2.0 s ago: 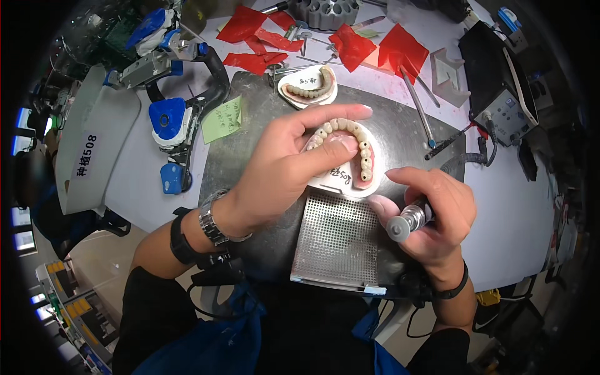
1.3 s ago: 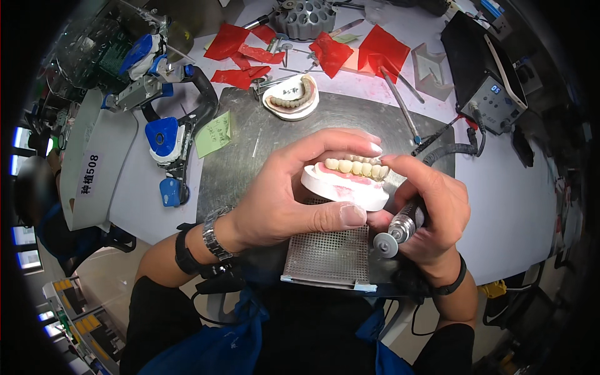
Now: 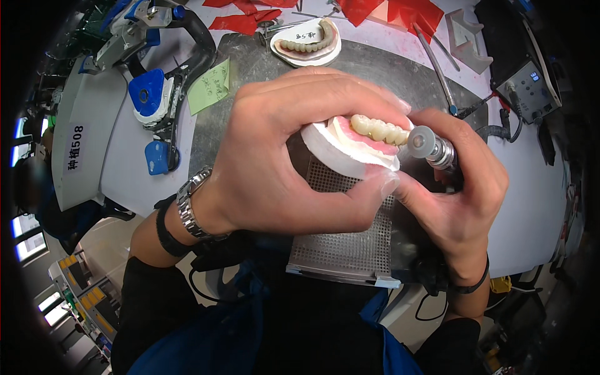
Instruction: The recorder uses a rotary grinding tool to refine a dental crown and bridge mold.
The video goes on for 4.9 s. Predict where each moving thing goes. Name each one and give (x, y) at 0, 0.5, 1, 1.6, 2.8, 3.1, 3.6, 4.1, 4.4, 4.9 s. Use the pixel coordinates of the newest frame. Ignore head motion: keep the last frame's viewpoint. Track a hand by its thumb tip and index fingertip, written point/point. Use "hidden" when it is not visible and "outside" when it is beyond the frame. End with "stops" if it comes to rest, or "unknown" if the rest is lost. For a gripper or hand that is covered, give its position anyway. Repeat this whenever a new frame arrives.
white dental model with pink gums and cream teeth: (356, 145) (356, 146) (356, 147) (359, 142) (359, 146) (358, 145) (356, 144) (358, 138) (369, 146) (390, 132)
rotary grinding handpiece with gray wheel: (441, 153) (443, 150) (441, 156) (449, 160) (443, 166) (442, 161) (439, 145) (454, 169) (438, 210) (444, 207)
left hand: (362, 180)/(389, 120) (360, 178)/(389, 122) (360, 181)/(392, 126) (370, 196)/(390, 137) (370, 201)/(383, 145) (367, 203)/(385, 144) (365, 194)/(372, 142) (368, 190)/(375, 128) (336, 168)/(381, 128) (357, 143)/(398, 93)
right hand: (392, 171)/(423, 116) (391, 174)/(420, 117) (392, 175)/(421, 126) (373, 191)/(424, 140) (364, 203)/(424, 154) (366, 197)/(425, 153) (360, 208)/(426, 129) (365, 208)/(432, 131) (393, 182)/(432, 125) (407, 168)/(441, 115)

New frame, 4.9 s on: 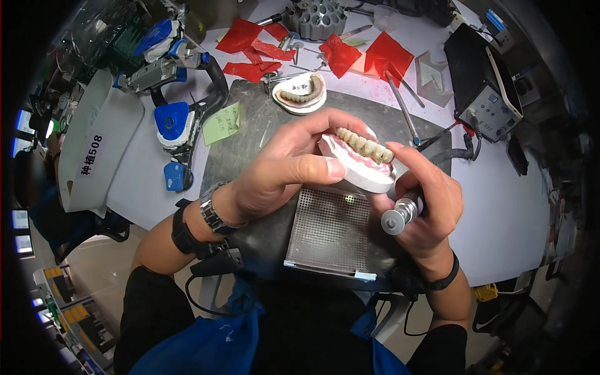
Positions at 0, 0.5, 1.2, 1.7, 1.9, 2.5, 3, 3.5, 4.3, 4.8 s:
white dental model with pink gums and cream teeth: (359, 159) (359, 156) (352, 138) (347, 132) (348, 130) (347, 144) (344, 161) (338, 156) (332, 159) (325, 163)
rotary grinding handpiece with gray wheel: (405, 211) (406, 208) (400, 219) (409, 219) (413, 215) (413, 187) (399, 157) (400, 141) (411, 170) (400, 176)
left hand: (334, 165)/(365, 131) (356, 196)/(369, 129) (343, 164)/(351, 94) (339, 158)/(348, 89) (337, 153)/(346, 91) (329, 113)/(359, 120) (340, 154)/(345, 129) (340, 144)/(336, 126) (356, 170)/(372, 143) (351, 183)/(355, 125)
right hand: (376, 187)/(394, 144) (367, 186)/(396, 143) (361, 188)/(390, 155) (380, 179)/(394, 159) (384, 175)/(397, 159) (382, 165)/(401, 131) (379, 158)/(392, 141) (385, 143)/(399, 130) (368, 171)/(397, 153) (372, 178)/(387, 146)

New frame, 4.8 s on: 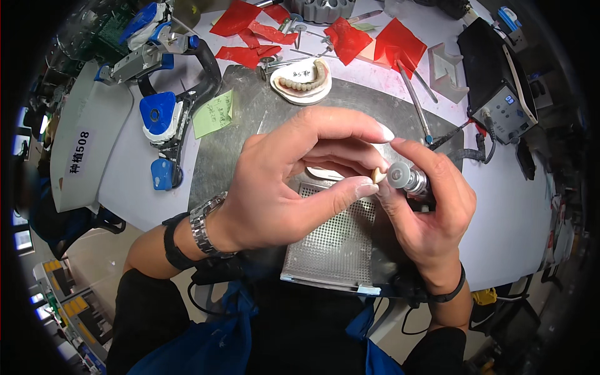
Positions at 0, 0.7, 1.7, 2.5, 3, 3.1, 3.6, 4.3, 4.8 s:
rotary grinding handpiece with gray wheel: (412, 181) (408, 184) (425, 228) (423, 225) (449, 184) (445, 164) (421, 175) (420, 184) (417, 190)
small ivory dental crown bridge: (376, 175) (375, 175) (390, 179) (388, 178) (381, 162) (380, 159) (380, 165) (382, 174) (383, 177)
left hand: (359, 188)/(367, 123) (356, 186)/(365, 121) (369, 186)/(383, 158) (369, 185)/(388, 162) (360, 162)/(376, 143) (360, 158)/(375, 141) (361, 171)/(374, 145) (361, 175)/(367, 153) (362, 177)/(366, 154)
right hand: (381, 180)/(401, 147) (383, 181)/(398, 146) (390, 186)/(409, 167) (383, 188)/(407, 167) (398, 179)/(429, 151) (402, 165)/(429, 142) (377, 178)/(407, 153) (384, 181)/(407, 157) (384, 186)/(404, 157)

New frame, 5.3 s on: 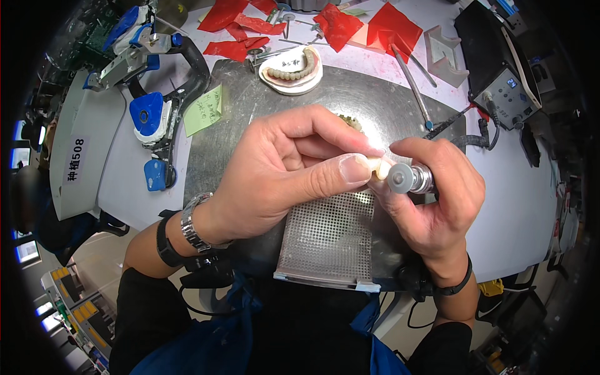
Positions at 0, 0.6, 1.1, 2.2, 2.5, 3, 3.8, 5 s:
small ivory dental crown bridge: (379, 168) (378, 168) (377, 168) (382, 169) (386, 171) (387, 172) stops
left hand: (355, 169)/(359, 144) (354, 169)/(360, 146) (354, 166)/(360, 143) (354, 165)/(360, 143) (354, 170)/(362, 144) (362, 172)/(366, 147) (362, 178)/(363, 150) (364, 182)/(364, 150)
right hand: (382, 177)/(402, 147) (383, 176)/(407, 148) (379, 175)/(401, 146) (382, 184)/(404, 161) (381, 185)/(402, 157) (382, 186)/(401, 157) (378, 185)/(400, 154) (377, 182)/(406, 155)

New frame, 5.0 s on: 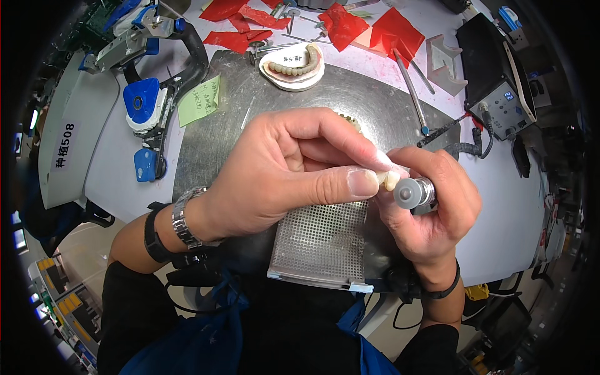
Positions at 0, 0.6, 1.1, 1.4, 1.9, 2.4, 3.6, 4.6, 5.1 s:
rotary grinding handpiece with gray wheel: (421, 194) (421, 191) (421, 191) (421, 190) (423, 182) (425, 177) (422, 195) (412, 189) (413, 175)
left hand: (364, 182)/(366, 151) (363, 184)/(362, 154) (362, 191)/(364, 162) (364, 194)/(363, 167) (366, 198)/(362, 173) (368, 201)/(367, 172) (367, 184)/(367, 158) (365, 189)/(356, 158) (361, 195)/(351, 169)
right hand: (375, 183)/(404, 158) (374, 181)/(400, 154) (370, 187)/(393, 157) (374, 185)/(399, 152) (380, 175)/(398, 140) (379, 175)/(399, 132) (373, 191)/(396, 158) (376, 186)/(400, 158) (384, 182)/(399, 136)

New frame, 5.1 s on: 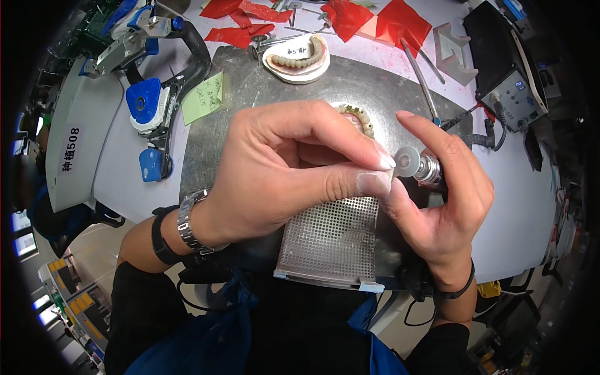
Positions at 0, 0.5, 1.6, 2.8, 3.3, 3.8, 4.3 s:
rotary grinding handpiece with gray wheel: (426, 169) (423, 183) (419, 196) (432, 234) (409, 163) (397, 94) (351, 64)
small ivory dental crown bridge: (391, 172) (391, 170) (395, 171) (399, 163) (346, 127) (324, 97) (342, 112)
left hand: (370, 191)/(359, 164) (373, 181)/(364, 151) (375, 169)/(377, 151) (373, 164)/(391, 142) (329, 131)/(344, 113) (292, 119)/(331, 101) (282, 57)/(299, 50)
right hand: (395, 176)/(409, 128) (388, 179)/(411, 145) (385, 184)/(403, 157) (391, 174)/(419, 159) (393, 165)/(420, 132) (383, 113)/(416, 91) (334, 96)/(359, 77)

